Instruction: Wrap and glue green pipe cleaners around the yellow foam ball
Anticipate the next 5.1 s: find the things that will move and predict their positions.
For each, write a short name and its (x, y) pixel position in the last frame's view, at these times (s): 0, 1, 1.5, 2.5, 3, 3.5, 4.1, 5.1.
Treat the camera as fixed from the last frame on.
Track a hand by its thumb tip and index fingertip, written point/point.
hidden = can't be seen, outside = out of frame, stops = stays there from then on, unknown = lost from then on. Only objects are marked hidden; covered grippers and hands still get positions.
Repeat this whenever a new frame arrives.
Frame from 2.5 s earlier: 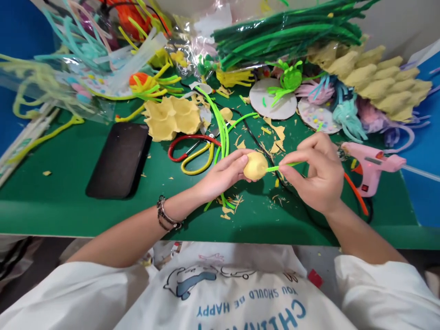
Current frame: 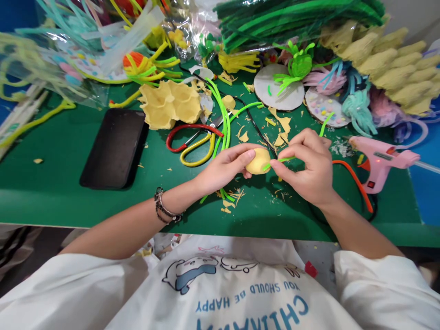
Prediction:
yellow ball-shaped craft piece: (258, 160) (256, 162) (257, 163) (256, 167) (257, 168) (258, 168) (255, 167) (256, 173)
bright green pipe cleaner: (287, 159) (282, 165) (280, 164) (281, 158) (284, 155) (315, 135) (316, 138) (290, 157)
left hand: (259, 151)/(268, 155) (257, 173)/(267, 155) (255, 175)/(267, 155) (254, 180)/(270, 156) (255, 182)/(273, 152) (253, 183)/(272, 153) (250, 181)/(269, 153) (247, 183)/(270, 156)
right hand: (268, 156)/(277, 163) (261, 162)/(271, 169) (270, 165)/(270, 168) (261, 162)/(269, 162) (264, 161)/(267, 162) (266, 159)/(265, 162) (266, 157)/(265, 162) (280, 156)/(278, 161)

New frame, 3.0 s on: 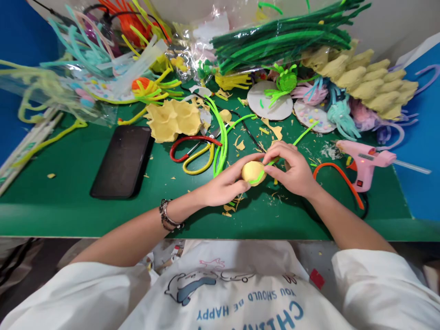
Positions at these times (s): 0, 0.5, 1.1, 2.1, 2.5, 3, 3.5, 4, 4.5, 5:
yellow ball-shaped craft piece: (253, 172) (254, 173) (252, 172) (252, 178) (247, 162) (248, 164) (251, 167) (248, 162) stops
bright green pipe cleaner: (276, 159) (301, 141) (302, 143) (281, 161) (295, 174) (285, 199) (307, 205) (301, 199) (298, 192) (298, 195)
pink hot glue gun: (365, 160) (365, 160) (365, 160) (365, 160) (365, 160) (365, 160) (366, 159) (393, 129) (319, 136) (313, 148)
left hand: (252, 185)/(266, 157) (251, 186)/(266, 159) (247, 185)/(264, 159) (245, 186)/(265, 161) (247, 176)/(258, 149) (245, 179)/(261, 155) (247, 180)/(261, 156) (245, 176)/(256, 144) (241, 171)/(251, 142) (246, 173)/(254, 145)
right hand: (259, 166)/(262, 167) (261, 164)/(260, 167) (260, 163)/(260, 167) (272, 161)/(271, 166) (293, 171)/(292, 175) (287, 207)/(284, 199) (350, 177)/(368, 173) (350, 149)/(370, 148) (293, 152)/(311, 156) (289, 165)/(309, 172)

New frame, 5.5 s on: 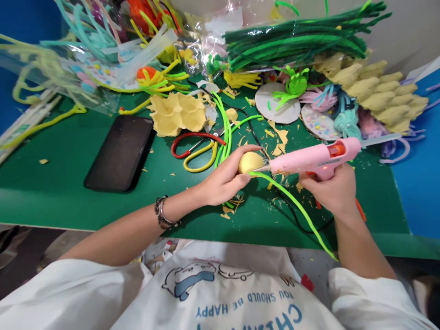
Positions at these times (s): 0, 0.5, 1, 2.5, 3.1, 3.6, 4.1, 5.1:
yellow ball-shaped craft piece: (251, 163) (251, 164) (252, 164) (259, 163) (262, 165) (262, 164) (262, 164) (258, 168)
bright green pipe cleaner: (300, 204) (300, 205) (301, 206) (302, 211) (302, 214) (302, 215) (306, 212) (306, 187)
pink hot glue gun: (318, 158) (318, 157) (321, 154) (332, 147) (331, 145) (330, 145) (352, 145) (350, 154)
left hand: (249, 176)/(260, 150) (248, 177)/(261, 151) (249, 179)/(261, 149) (257, 181)/(269, 149) (257, 182)/(273, 148) (258, 183)/(274, 148) (256, 180)/(268, 153) (256, 179)/(259, 160)
right hand: (301, 174)/(319, 182) (304, 173)/(320, 181) (306, 172)/(324, 179) (317, 167)/(330, 171) (318, 165)/(329, 166) (312, 162)/(326, 166) (332, 159)/(341, 145) (289, 186)/(287, 184)

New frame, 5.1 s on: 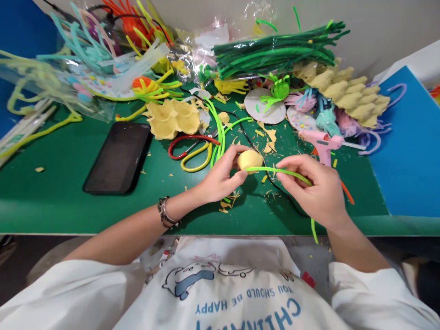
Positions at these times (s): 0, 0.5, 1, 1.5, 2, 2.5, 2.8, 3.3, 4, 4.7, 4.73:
yellow ball-shaped craft piece: (250, 161) (253, 167) (256, 175) (260, 183) (264, 186) (264, 188) (264, 188) (267, 182) (265, 182) (268, 186) (268, 187)
bright green pipe cleaner: (292, 173) (292, 164) (287, 165) (283, 168) (280, 172) (277, 175) (277, 175) (282, 172) (281, 169) (284, 175) (284, 175)
left hand: (249, 172)/(251, 155) (252, 180)/(259, 160) (256, 191)/(263, 169) (256, 199)/(269, 176) (255, 197)/(274, 180) (255, 198)/(274, 184) (255, 197)/(277, 184) (255, 194)/(278, 172) (259, 197)/(277, 169) (258, 201)/(282, 169) (258, 201)/(282, 169)
right hand: (278, 175)/(276, 172) (281, 162)/(279, 165) (281, 165)/(279, 168) (283, 166)/(283, 167) (281, 167)/(281, 171) (277, 169)/(278, 174) (276, 170)/(280, 174) (284, 166)/(285, 171) (285, 163)/(285, 169) (286, 170)/(287, 176) (286, 171)/(287, 176)

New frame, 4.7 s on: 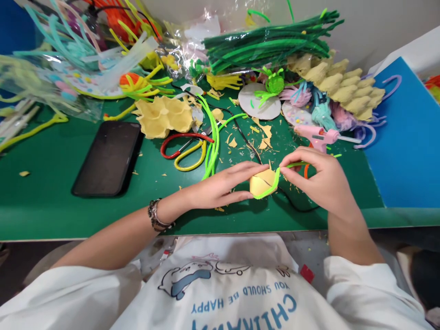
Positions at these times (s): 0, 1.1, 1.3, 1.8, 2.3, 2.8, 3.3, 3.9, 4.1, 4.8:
yellow ball-shaped craft piece: (263, 183) (265, 194) (267, 203) (271, 217) (272, 231) (272, 229) (273, 215) (268, 185) (262, 189) (252, 187)
bright green pipe cleaner: (278, 171) (278, 186) (281, 194) (287, 206) (286, 202) (285, 198) (289, 189) (285, 172) (280, 173) (267, 170)
left hand: (252, 199)/(276, 166) (254, 204)/(280, 183) (255, 209)/(280, 191) (260, 224)/(284, 208) (259, 232)/(284, 222) (259, 229)/(281, 217) (259, 218)/(294, 202) (253, 209)/(276, 171) (257, 207)/(276, 175) (261, 203)/(267, 173)
right hand: (280, 167)/(282, 172) (275, 179)/(281, 183) (275, 187)/(283, 191) (276, 201)/(285, 202) (278, 218)/(283, 209) (277, 217)/(282, 206) (281, 201)/(287, 194) (278, 177)/(287, 179) (268, 178)/(278, 182) (258, 174)/(266, 179)

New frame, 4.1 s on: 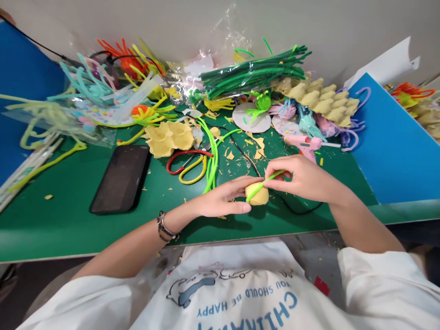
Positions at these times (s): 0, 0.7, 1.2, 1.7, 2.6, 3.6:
yellow ball-shaped craft piece: (256, 193) (248, 193) (248, 193) (247, 191) (245, 186) (242, 180)
bright green pipe cleaner: (270, 178) (260, 176) (262, 177) (267, 179) (266, 180) (280, 234)
left hand: (252, 208)/(268, 181) (256, 206)/(262, 180) (244, 193)/(258, 182) (246, 194)/(257, 188) (244, 191)/(253, 183) (242, 187)/(252, 172)
right hand: (261, 184)/(270, 187) (252, 181)/(260, 185) (253, 182)/(259, 185) (254, 184)/(261, 188) (255, 184)/(259, 185) (274, 203)/(269, 204)

